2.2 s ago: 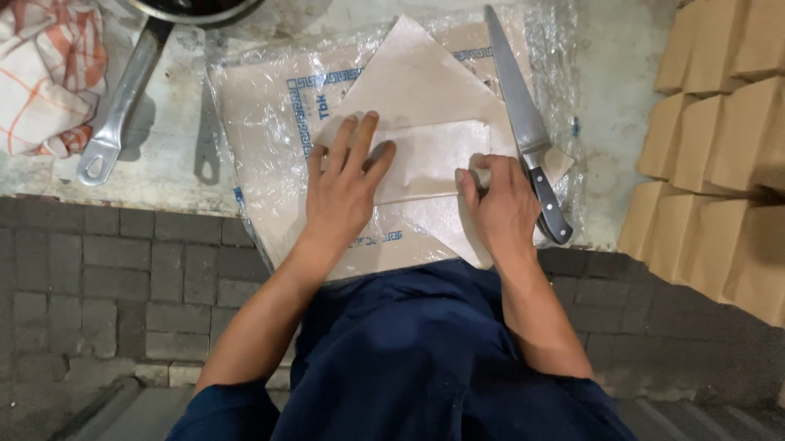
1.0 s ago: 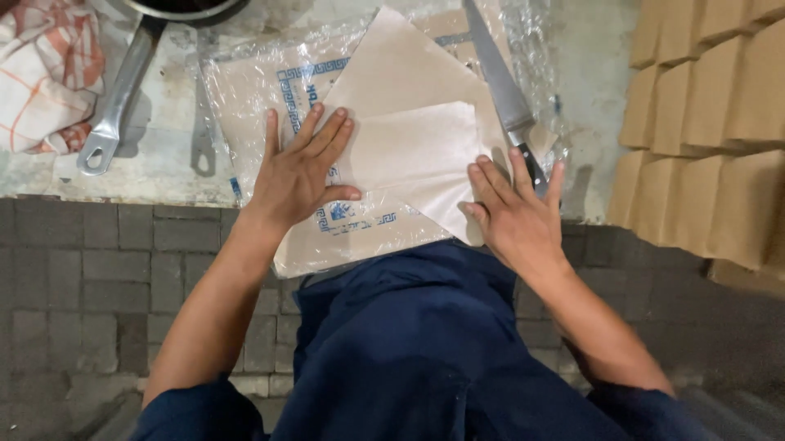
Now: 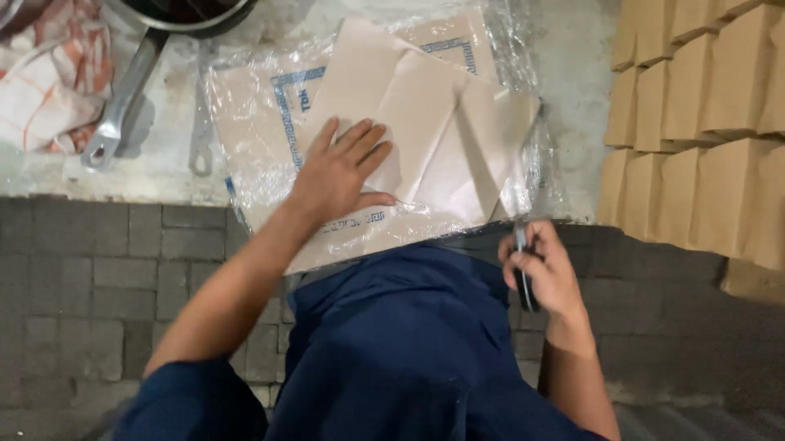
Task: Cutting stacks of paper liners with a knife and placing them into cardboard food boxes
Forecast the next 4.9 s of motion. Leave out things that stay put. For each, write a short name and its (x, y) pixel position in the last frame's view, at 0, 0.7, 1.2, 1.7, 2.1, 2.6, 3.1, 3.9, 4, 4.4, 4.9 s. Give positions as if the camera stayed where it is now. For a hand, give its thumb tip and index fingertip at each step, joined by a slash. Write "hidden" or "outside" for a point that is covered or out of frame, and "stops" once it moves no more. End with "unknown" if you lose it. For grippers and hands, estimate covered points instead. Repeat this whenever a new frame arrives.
black-handled chef's knife: (518, 214) (501, 265) (492, 254) (469, 228) (456, 214) (465, 188) (471, 207) (533, 124) (513, 106) (434, 77) (396, 85)
small beige paper liner: (411, 129) (404, 106) (401, 108) (420, 139) (416, 130) (418, 134) (430, 180) (429, 173) (423, 170) (385, 161) (309, 122)
large beige paper sheet: (423, 123) (443, 96) (436, 99) (460, 121) (458, 102) (453, 94) (457, 131) (425, 136) (447, 136) stops
left hand: (395, 202)/(390, 146) (440, 170)/(406, 140) (434, 175)/(409, 145) (461, 168)/(445, 108) (459, 175)/(443, 110) (457, 182)/(448, 112) (456, 184)/(453, 125) (447, 164)/(427, 95) (436, 157)/(415, 84) (337, 122)/(343, 115) (227, 139)/(219, 137)
right hand: (516, 253)/(525, 240) (513, 318)/(529, 299) (504, 310)/(517, 295) (472, 291)/(477, 271) (446, 258)/(450, 249) (456, 252)/(458, 249) (459, 266)/(463, 260) (505, 217)/(529, 196) (506, 194)/(523, 168) (459, 121)/(468, 104) (489, 2)/outside

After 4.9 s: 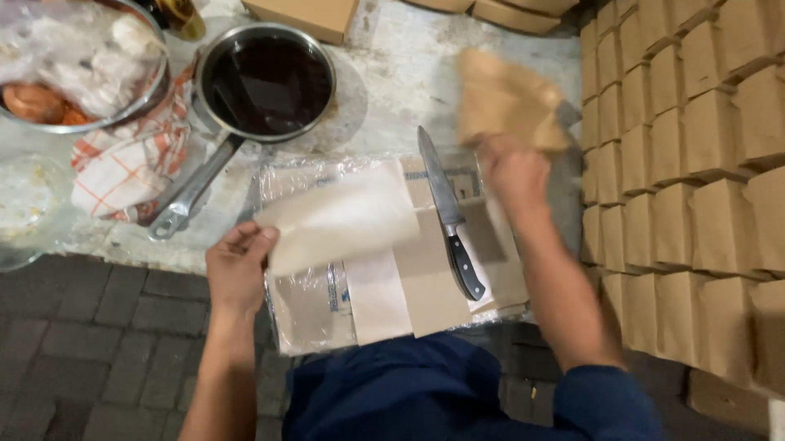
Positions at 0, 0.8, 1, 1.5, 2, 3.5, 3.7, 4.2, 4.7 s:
small beige paper liner: (341, 220) (373, 260) (379, 261) (380, 268) (381, 273) (383, 271) (381, 275) (377, 285) (434, 270)
brown cardboard food box: (509, 104) (359, 238) (359, 238) (359, 238) (359, 238) (359, 238) (359, 238) (365, 257) (401, 242)
left hand: (271, 229)/(263, 225) (317, 262)/(312, 256) (326, 267)/(319, 260) (328, 274)/(319, 256) (324, 289)/(327, 255) (337, 295)/(336, 283) (339, 302)/(340, 285) (309, 257)/(277, 245) (357, 285)/(321, 227)
right hand: (487, 150)/(488, 147) (421, 275)/(420, 267) (421, 267)/(424, 245) (436, 275)/(420, 248) (436, 280)/(419, 239) (418, 275)/(411, 238) (422, 276)/(408, 240) (435, 269)/(442, 228) (454, 282)/(482, 225)

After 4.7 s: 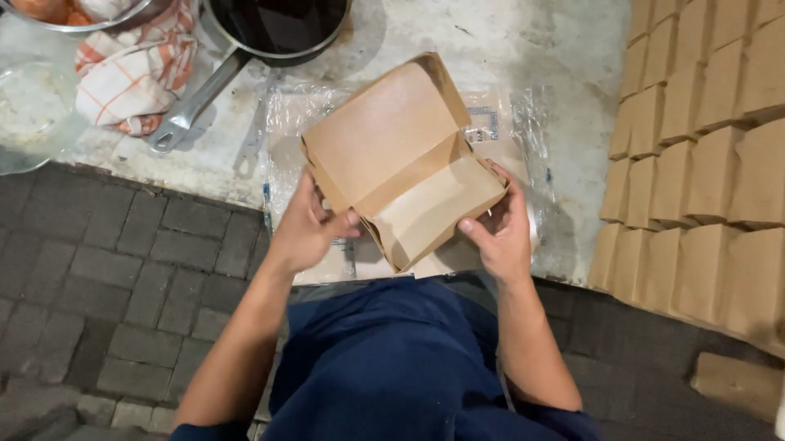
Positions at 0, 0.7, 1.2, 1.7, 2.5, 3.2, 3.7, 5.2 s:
black-handled chef's knife: (446, 135) (446, 135) (446, 135) (446, 135) (446, 135) (446, 135) (446, 135) (465, 148)
brown cardboard food box: (405, 165) (425, 174) (418, 171) (444, 181) hidden outside outside hidden
left hand: (358, 215)/(325, 154) (403, 243)/(392, 212) (405, 242)/(394, 226) (418, 254)/(395, 209) outside outside (708, 330)/outside (436, 272)/(445, 244)
right hand: (459, 222)/(496, 165) (426, 269)/(441, 218) (409, 235)/(412, 215) (427, 251)/(431, 213) (441, 345)/(440, 305) outside outside (475, 218)/(486, 187)

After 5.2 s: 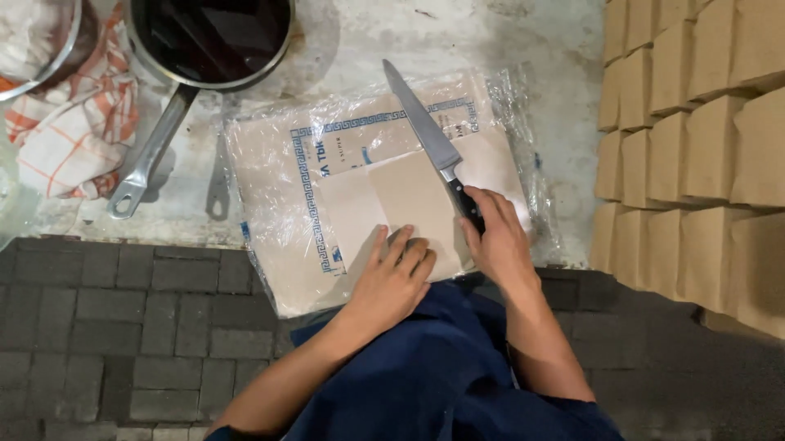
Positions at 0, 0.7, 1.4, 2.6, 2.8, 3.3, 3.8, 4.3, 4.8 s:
small beige paper liner: (415, 214) (415, 214) (415, 214) (415, 214) (415, 214) (415, 214) (397, 214) (380, 214) (328, 132)
brown cardboard food box: outside outside outside (435, 16) (455, 134) (464, 192) (477, 163) (462, 68) (382, 115)
left hand: (430, 282)/(434, 253) (362, 264)/(367, 260) (345, 267)/(353, 254) (338, 264)/(341, 222) (391, 215)/(372, 157) (423, 220)/(421, 179) (319, 124)/(348, 126) (386, 284)/(393, 262) (264, 169)/(257, 131)
right hand: (462, 220)/(468, 187) (357, 68)/(358, 11) outside (489, 30)/outside (517, 132)/(528, 79) (517, 206)/(551, 137) (543, 221)/(594, 147) (514, 122)/(535, 59) (447, 204)/(448, 130)

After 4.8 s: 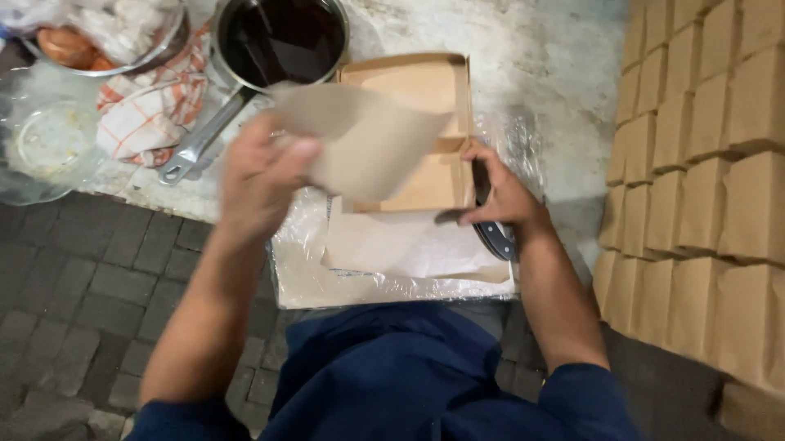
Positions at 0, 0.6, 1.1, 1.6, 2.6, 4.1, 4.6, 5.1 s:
small beige paper liner: (362, 141) (400, 208) (403, 204) (398, 201) (406, 205) (396, 212) (425, 219) hidden
brown cardboard food box: (411, 135) (404, 151) (403, 155) (408, 155) (407, 161) (405, 166) (430, 193) (436, 192)
left hand: (305, 149)/(306, 119) (358, 201)/(349, 189) (370, 211)/(355, 188) (362, 206)/(349, 192) (361, 217)/(365, 195) (367, 158)/(336, 139) (372, 238)/(376, 185) (401, 247)/(392, 217)
right hand: (458, 224)/(468, 157) (480, 229)/(453, 191) (453, 211)/(467, 185) (455, 203)/(468, 183) (447, 202)/(444, 184) (446, 242)/(472, 186) (484, 212)/(513, 184) (419, 257)/(429, 229)

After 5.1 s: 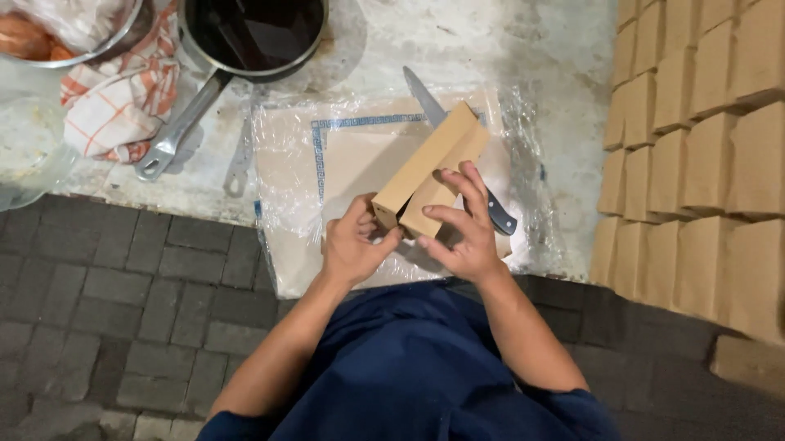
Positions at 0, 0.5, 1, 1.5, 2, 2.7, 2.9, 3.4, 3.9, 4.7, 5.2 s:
black-handled chef's knife: (464, 153) (464, 153) (464, 153) (464, 153) (464, 153) (464, 153) (455, 146) (531, 141) stops
large beige paper sheet: (386, 190) (386, 190) (386, 190) (386, 190) (386, 190) (386, 190) (409, 196) (406, 179) (404, 184) (388, 176) (400, 195)
brown cardboard food box: (429, 172) (433, 168) (541, 211) hidden hidden hidden hidden hidden hidden hidden hidden
left hand: (397, 231)/(385, 200) (418, 258)/(393, 194) (478, 297)/(485, 246) unknown
right hand: (416, 240)/(424, 210) (414, 233)/(446, 209) (531, 337)/(538, 291) unknown

